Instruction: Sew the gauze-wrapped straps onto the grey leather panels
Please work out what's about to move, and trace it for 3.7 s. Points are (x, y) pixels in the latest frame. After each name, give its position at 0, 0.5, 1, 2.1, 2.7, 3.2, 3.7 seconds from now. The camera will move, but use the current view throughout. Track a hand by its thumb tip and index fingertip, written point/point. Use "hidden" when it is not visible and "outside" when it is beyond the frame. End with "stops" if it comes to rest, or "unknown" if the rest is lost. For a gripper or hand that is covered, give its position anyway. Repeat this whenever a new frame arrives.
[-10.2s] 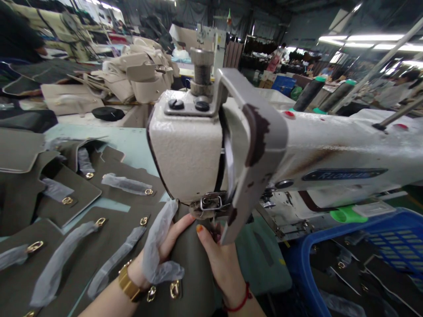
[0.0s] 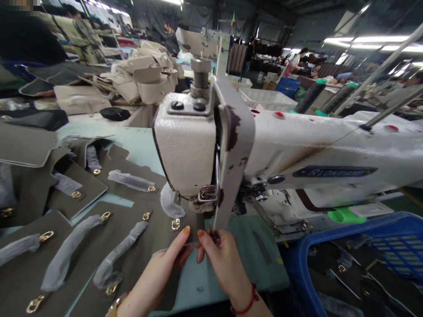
grey leather panel with gauze-wrapped strap: (178, 217) (179, 217) (178, 212) (173, 201) (171, 198) (160, 215) (164, 211)
small thread snips: (215, 237) (215, 239) (215, 235) (211, 228) (211, 234) (220, 234) (201, 222)
left hand: (189, 231)/(190, 257) (193, 236)/(196, 250) (193, 229)/(198, 241) (192, 209)/(192, 220) (192, 206)/(192, 222) (200, 219)/(201, 216) (165, 228)/(171, 202)
right hand: (200, 230)/(196, 250) (201, 235)/(202, 256) (201, 229)/(200, 250) (197, 221)/(191, 229) (196, 229)/(190, 241) (205, 227)/(204, 241) (191, 213)/(192, 234)

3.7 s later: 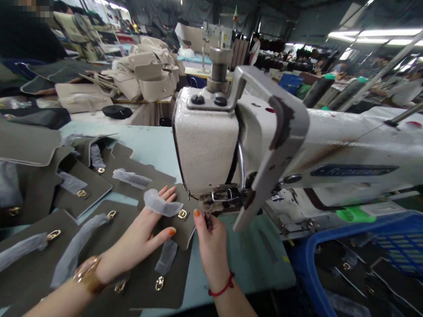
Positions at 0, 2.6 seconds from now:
grey leather panel with gauze-wrapped strap: (171, 210) (152, 198)
left hand: (172, 226)/(177, 200) (176, 230)/(180, 222)
right hand: (198, 211)/(200, 233) (206, 207)/(197, 222)

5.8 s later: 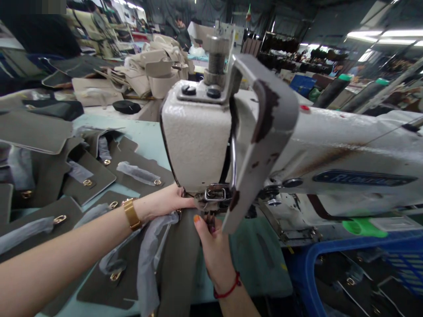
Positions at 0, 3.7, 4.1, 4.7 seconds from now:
grey leather panel with gauze-wrapped strap: (169, 262) (158, 258) (165, 279) outside

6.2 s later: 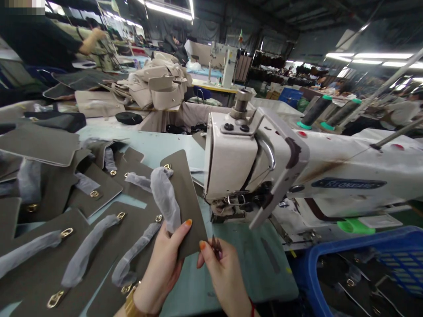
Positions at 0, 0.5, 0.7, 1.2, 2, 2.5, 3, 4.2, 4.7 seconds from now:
grey leather panel with gauze-wrapped strap: (199, 188) (199, 188) (199, 188) (199, 188) hidden hidden hidden hidden (187, 171)
grey leather panel with gauze-wrapped strap: (177, 203) (195, 209) (197, 209) (194, 209) (194, 205) (186, 195) (177, 184) (173, 229) (173, 229)
small thread snips: (215, 248) (225, 228) (224, 227) (224, 228) (224, 245) (215, 261) (215, 261) (233, 257) hidden
left hand: (191, 220)/(187, 215) (205, 199)/(199, 190) (207, 199)/(200, 189) (207, 215)/(206, 218) (207, 213)/(205, 216) unknown
right hand: (203, 241)/(201, 265) (212, 217)/(209, 238) (212, 218)/(207, 239) (213, 218)/(208, 239) (214, 236)/(208, 252) (213, 258)/(205, 260) (214, 256)/(207, 262) (226, 247)/(219, 254) (233, 252)/(226, 248)

